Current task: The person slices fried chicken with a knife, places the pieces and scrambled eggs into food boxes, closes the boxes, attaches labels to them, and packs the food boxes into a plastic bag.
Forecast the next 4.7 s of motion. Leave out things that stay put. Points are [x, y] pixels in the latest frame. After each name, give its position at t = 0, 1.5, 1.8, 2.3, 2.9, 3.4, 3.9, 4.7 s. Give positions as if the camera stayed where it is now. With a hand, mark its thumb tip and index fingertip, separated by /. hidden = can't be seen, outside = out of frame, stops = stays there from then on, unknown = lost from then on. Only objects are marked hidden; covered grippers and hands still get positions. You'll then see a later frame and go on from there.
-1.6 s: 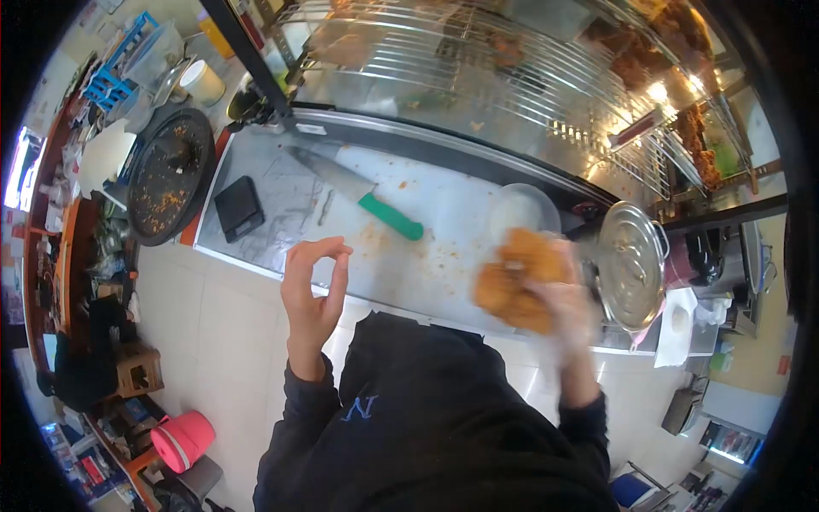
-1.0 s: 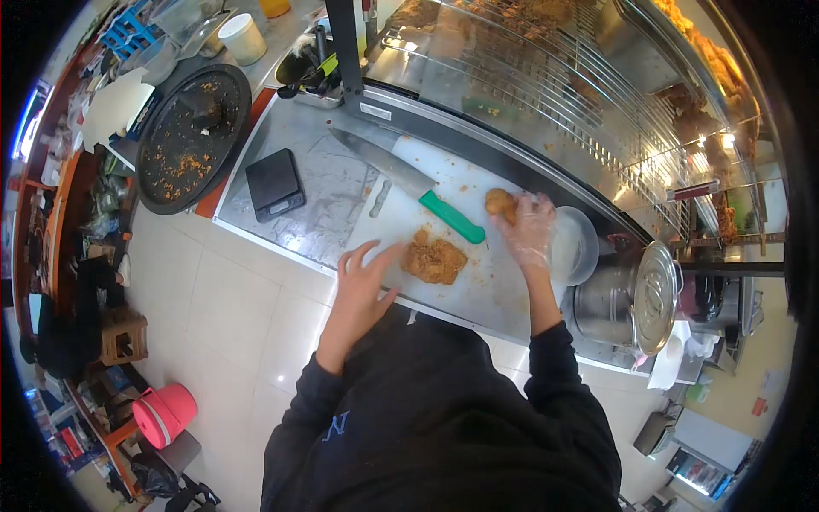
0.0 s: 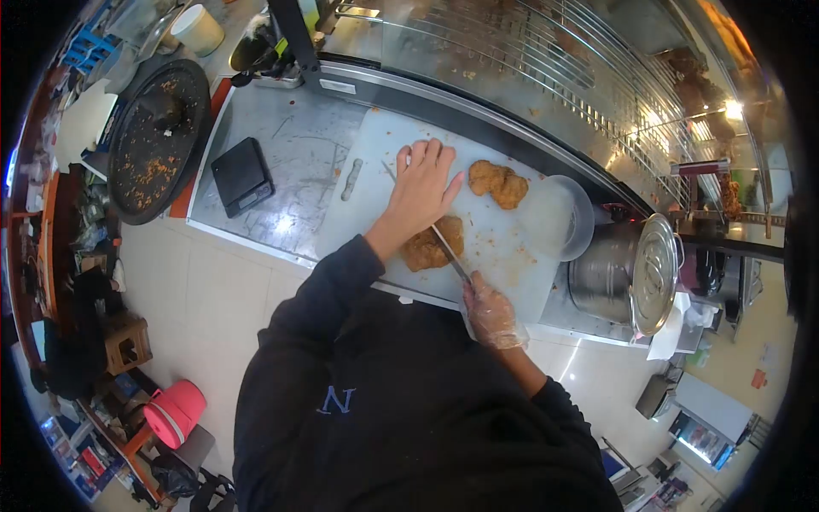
green-handled knife: [442, 242] [456, 210] [444, 199] [554, 202] [526, 242] [524, 259] [501, 261] [491, 247]
fried chicken cutlet: [498, 183] [498, 183] [498, 183] [500, 185] [508, 257] [498, 255] stops
left hand: [459, 180]/[451, 158] [462, 143]/[456, 132] [434, 129]/[430, 126] [484, 210]/[494, 171] [509, 274]/[504, 233] [555, 218]/[557, 205] [529, 216]/[528, 191] [531, 196]/[531, 171]
right hand: [465, 288]/[472, 281] [483, 258]/[485, 251] [475, 233]/[481, 229] [575, 265]/[584, 258] [531, 302]/[536, 303] [525, 306]/[528, 307] [502, 299]/[505, 299] [485, 281]/[491, 280]

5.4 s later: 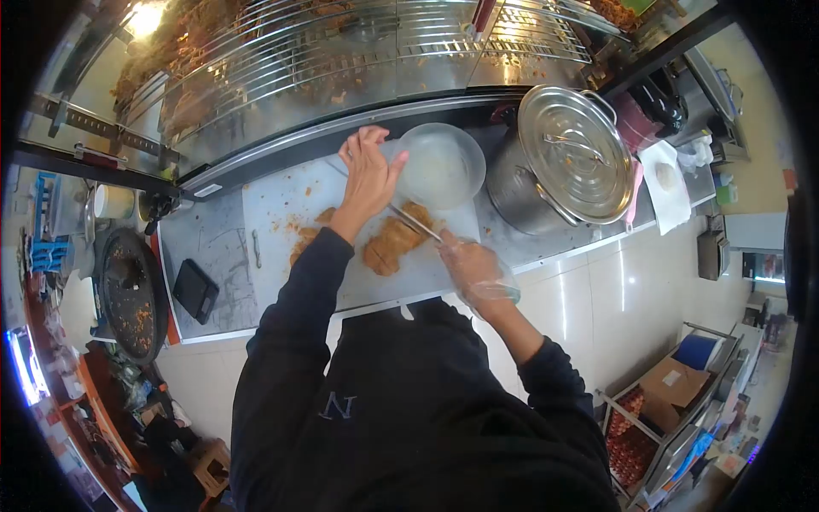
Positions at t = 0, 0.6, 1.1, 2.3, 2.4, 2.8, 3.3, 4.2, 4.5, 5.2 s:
green-handled knife: [408, 219] [396, 197] [353, 156] [357, 166] stops
fried chicken cutlet: [307, 239] [307, 239] [307, 239] [258, 242] [174, 246] [75, 302] [95, 291] stops
fried chicken cutlet: [395, 238] [395, 238] [395, 238] [395, 238] [395, 238] hidden hidden [402, 243] [419, 256] [65, 297]
left hand: [406, 156]/[385, 133] [360, 153]/[327, 130] [183, 385]/[177, 385] [127, 386]/[119, 393] [122, 383]/[116, 391] [127, 408]/[126, 414] [119, 406]/[118, 413] [119, 335]/[95, 336] [112, 353]/[90, 358] [87, 327]/[80, 323]
right hand: [440, 249]/[444, 243] [427, 218]/[436, 207] [367, 167]/[366, 146] [229, 239]/[239, 211] [149, 253]/[150, 223] [68, 309]/[68, 301] [67, 311]/[67, 309] [365, 274]/[372, 227] [381, 251]/[385, 241] [50, 328]/[50, 321]

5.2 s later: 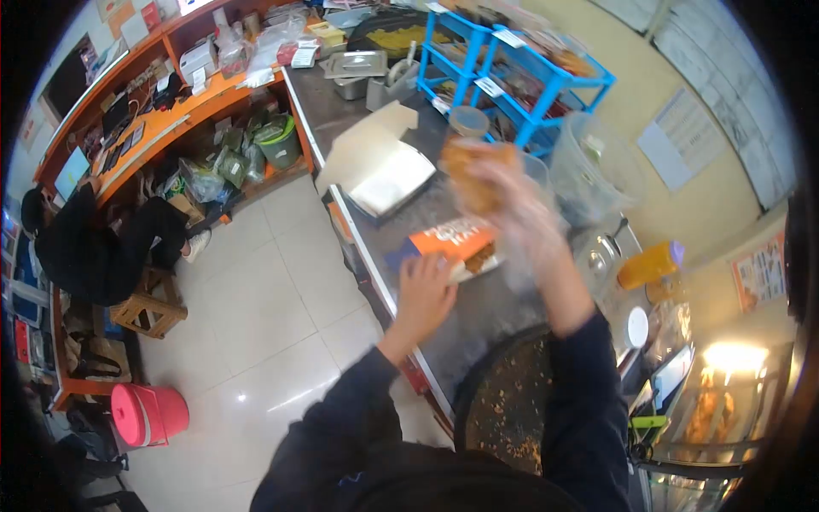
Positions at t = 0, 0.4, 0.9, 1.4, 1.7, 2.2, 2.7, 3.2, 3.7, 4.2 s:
fried chicken cutlet: [479, 177] [388, 170] stops
orange takeaway box: [453, 251] [450, 242] [475, 256] [475, 256] [475, 256] [475, 256] [475, 256] [457, 243] [391, 166] [381, 137]
orange takeaway box: [383, 169] [383, 169] [383, 169] [383, 169] [383, 169] [383, 169] [383, 169] [380, 166] [360, 137] [363, 118]
left hand: [451, 286]/[453, 257] [455, 304]/[453, 266] outside/[613, 511] outside/[647, 501] outside outside [451, 500]/[468, 485] [358, 204]/[339, 198] [332, 154]/[338, 146] [294, 76]/[302, 75]
right hand: [479, 170]/[472, 151] [400, 160]/[420, 145] [645, 493]/[665, 481] outside outside outside [555, 491]/[548, 484] [411, 264]/[420, 250] [340, 197]/[356, 177] [347, 55]/[351, 52]

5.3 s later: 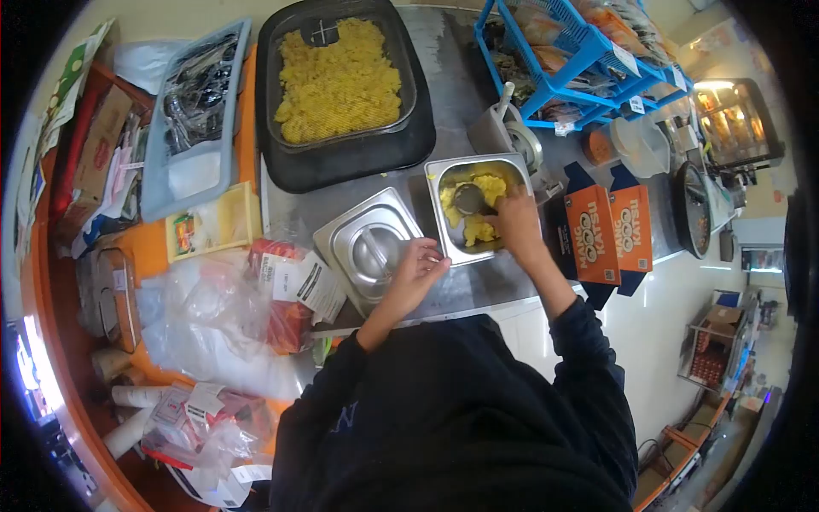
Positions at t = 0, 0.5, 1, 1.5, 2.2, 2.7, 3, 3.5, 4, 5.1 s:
steel pan of scrambled eggs: [481, 207] [488, 204] [496, 213] [503, 205] [532, 196] [546, 193] [537, 191] [505, 191] [501, 186] [601, 190]
black serving scoop: [473, 201] [472, 183] [472, 227] [503, 214] [602, 213] [602, 206] [594, 216] [582, 178] [592, 169] [583, 224]
left hand: [443, 259]/[439, 248] [453, 250]/[449, 245] [471, 262]/[469, 253] [476, 239]/[475, 233] [464, 227]/[460, 227] [466, 227]/[460, 227] [454, 234]/[451, 233] [449, 240]/[448, 236] [440, 235]/[441, 234] [453, 234]/[451, 227]
right hand: [486, 218]/[499, 205] [498, 219]/[497, 213] [475, 243]/[475, 246] [526, 224]/[512, 233] [609, 234]/[605, 236] [607, 235]/[609, 223] [612, 227]/[610, 230] [589, 184]/[585, 178] [593, 179]/[592, 161] [584, 244]/[588, 249]

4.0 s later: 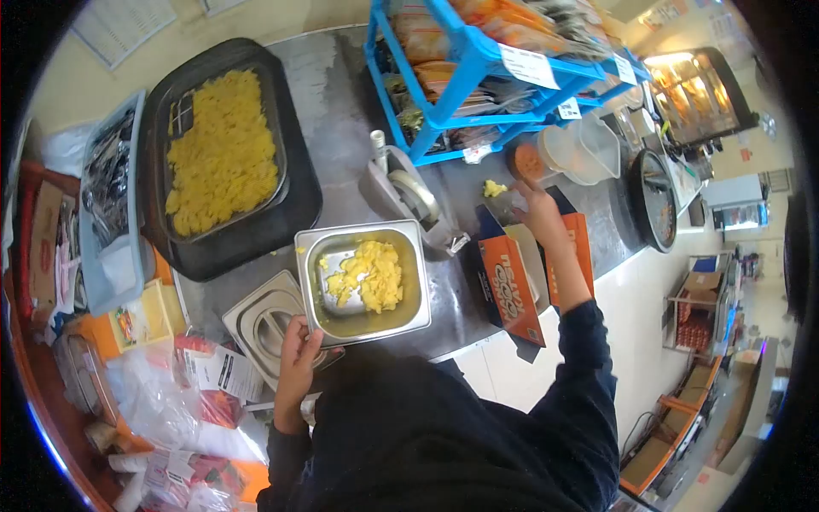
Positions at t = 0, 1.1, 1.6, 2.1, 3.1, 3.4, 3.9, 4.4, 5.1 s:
square steel lid: [271, 328] [271, 328] [271, 328] [271, 328] [271, 328] [272, 334] [255, 365] [365, 279] [361, 274]
steel pan of scrambled eggs: [363, 282] [445, 275] [447, 277] [392, 316] [368, 283] [395, 302] stops
black serving scoop: [514, 200] [505, 269] [550, 240] [401, 301] [518, 303] [617, 255] [618, 228] hidden hidden
left hand: [319, 330]/[321, 326] [330, 330]/[330, 319] [333, 333]/[332, 322] [351, 360]/[351, 352] [297, 324]/[297, 317] [278, 327]/[264, 321] [270, 373]/[250, 354] [374, 280]/[363, 263] [600, 346]/[587, 339]
right hand: [517, 211]/[514, 190] [507, 293]/[515, 295] [548, 278]/[554, 271] [417, 335]/[417, 332] [557, 329]/[533, 321] [630, 282]/[619, 275] [623, 258]/[618, 247] [547, 343]/[537, 333] [588, 297]/[586, 294]

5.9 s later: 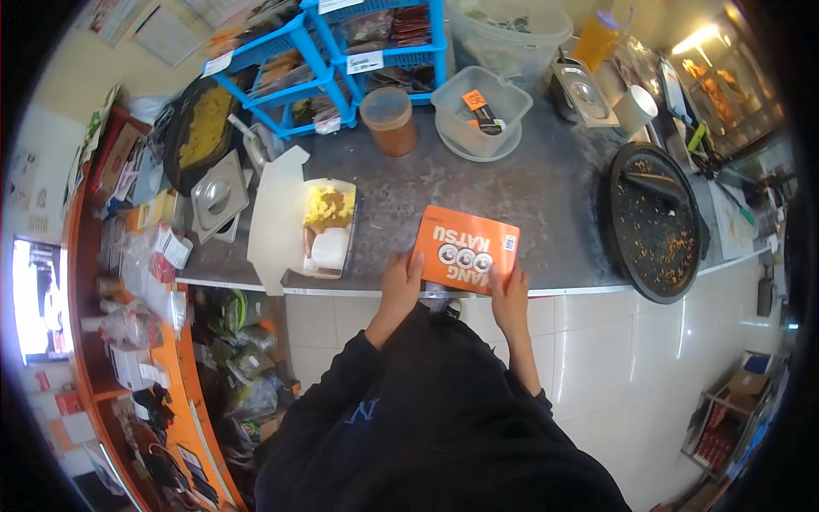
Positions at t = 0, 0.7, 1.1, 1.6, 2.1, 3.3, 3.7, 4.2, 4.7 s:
orange takeaway box: [466, 251] [467, 252] [459, 241] [448, 235] stops
orange takeaway box: [320, 228] [320, 228] [320, 228] [335, 248] [338, 253] [343, 232] stops
printed paper label: hidden hidden hidden hidden hidden [122, 366] [134, 375] [117, 387] [123, 376]
left hand: [421, 256]/[415, 253] [456, 249]/[450, 215] [366, 292]/[359, 271] [308, 250]/[304, 214] [296, 254]/[295, 239] [180, 300]/[176, 306] [155, 373]/[159, 382] [154, 378]/[150, 376] [154, 388]/[149, 389]
right hand: [495, 270]/[516, 256] [493, 238]/[494, 222] [455, 229]/[455, 213] [369, 291]/[365, 275] [356, 267]/[377, 265] [234, 239]/[231, 234] [158, 340]/[156, 338] [144, 381]/[141, 379] [125, 370]/[125, 369]

